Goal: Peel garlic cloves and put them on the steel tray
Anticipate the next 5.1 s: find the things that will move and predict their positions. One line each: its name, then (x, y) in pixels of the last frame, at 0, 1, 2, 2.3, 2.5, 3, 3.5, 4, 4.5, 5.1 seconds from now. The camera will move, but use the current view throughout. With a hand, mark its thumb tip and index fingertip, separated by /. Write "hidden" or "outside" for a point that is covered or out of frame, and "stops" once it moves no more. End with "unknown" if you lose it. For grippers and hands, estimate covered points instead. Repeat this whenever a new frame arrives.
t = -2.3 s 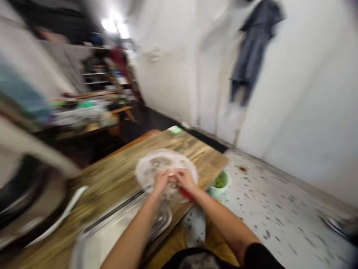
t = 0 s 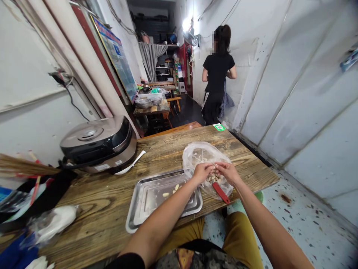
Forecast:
right hand: (215, 165)/(214, 165) (214, 170)/(212, 170) (216, 166)/(214, 166) (216, 167)/(213, 169) (215, 168)/(213, 170) (215, 167)/(215, 169) (217, 167)/(217, 169) (215, 169)/(218, 173) (214, 166)/(214, 168) (215, 167)/(216, 170)

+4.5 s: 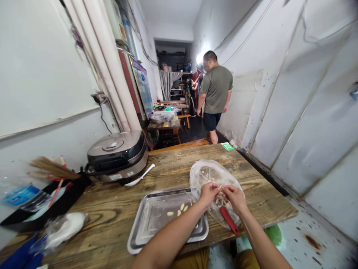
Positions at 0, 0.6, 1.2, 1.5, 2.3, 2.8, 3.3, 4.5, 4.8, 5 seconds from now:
right hand: (221, 187)/(221, 188) (222, 188)/(223, 191) (224, 187)/(225, 192) (223, 187)/(223, 190) (223, 190)/(225, 194) (223, 188)/(221, 187) (223, 187)/(223, 187) (223, 186)/(224, 193) (224, 187)/(226, 196) (224, 188)/(222, 186)

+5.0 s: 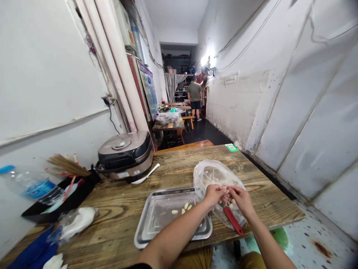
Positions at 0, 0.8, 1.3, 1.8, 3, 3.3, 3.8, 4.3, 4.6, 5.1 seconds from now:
left hand: (229, 189)/(228, 192) (226, 188)/(225, 190) (226, 187)/(226, 189) (223, 192)/(225, 189) (227, 189)/(227, 189) (226, 191)/(227, 187) (224, 187)/(224, 186) stops

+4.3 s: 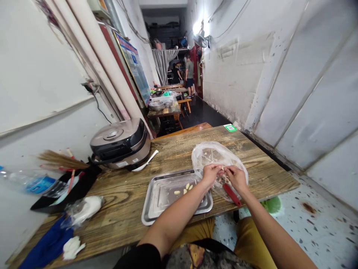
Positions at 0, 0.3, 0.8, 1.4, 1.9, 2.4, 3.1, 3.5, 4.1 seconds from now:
left hand: (223, 165)/(223, 167) (223, 164)/(222, 165) (223, 165)/(224, 164) (226, 167)/(226, 166) (226, 167)/(225, 165) (226, 169)/(225, 165) (225, 171)/(226, 168) stops

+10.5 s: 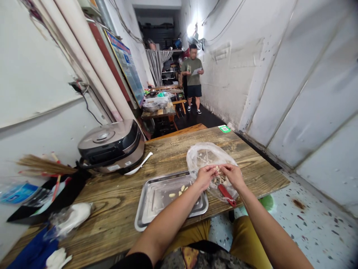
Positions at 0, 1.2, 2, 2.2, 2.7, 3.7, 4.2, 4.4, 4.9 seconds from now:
right hand: (219, 167)/(218, 167) (220, 167)/(220, 170) (219, 169)/(220, 172) (218, 169)/(221, 174) (218, 168)/(217, 169) (219, 168)/(218, 166) (220, 168)/(219, 168) (221, 167)/(220, 170) (223, 169)/(223, 173)

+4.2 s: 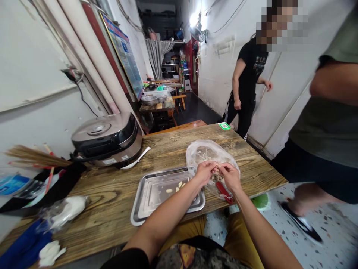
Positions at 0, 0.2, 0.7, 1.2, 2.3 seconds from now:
left hand: (218, 163)/(217, 164) (219, 162)/(218, 163) (222, 169)/(220, 169) (223, 170)/(220, 167) (220, 165)/(219, 164)

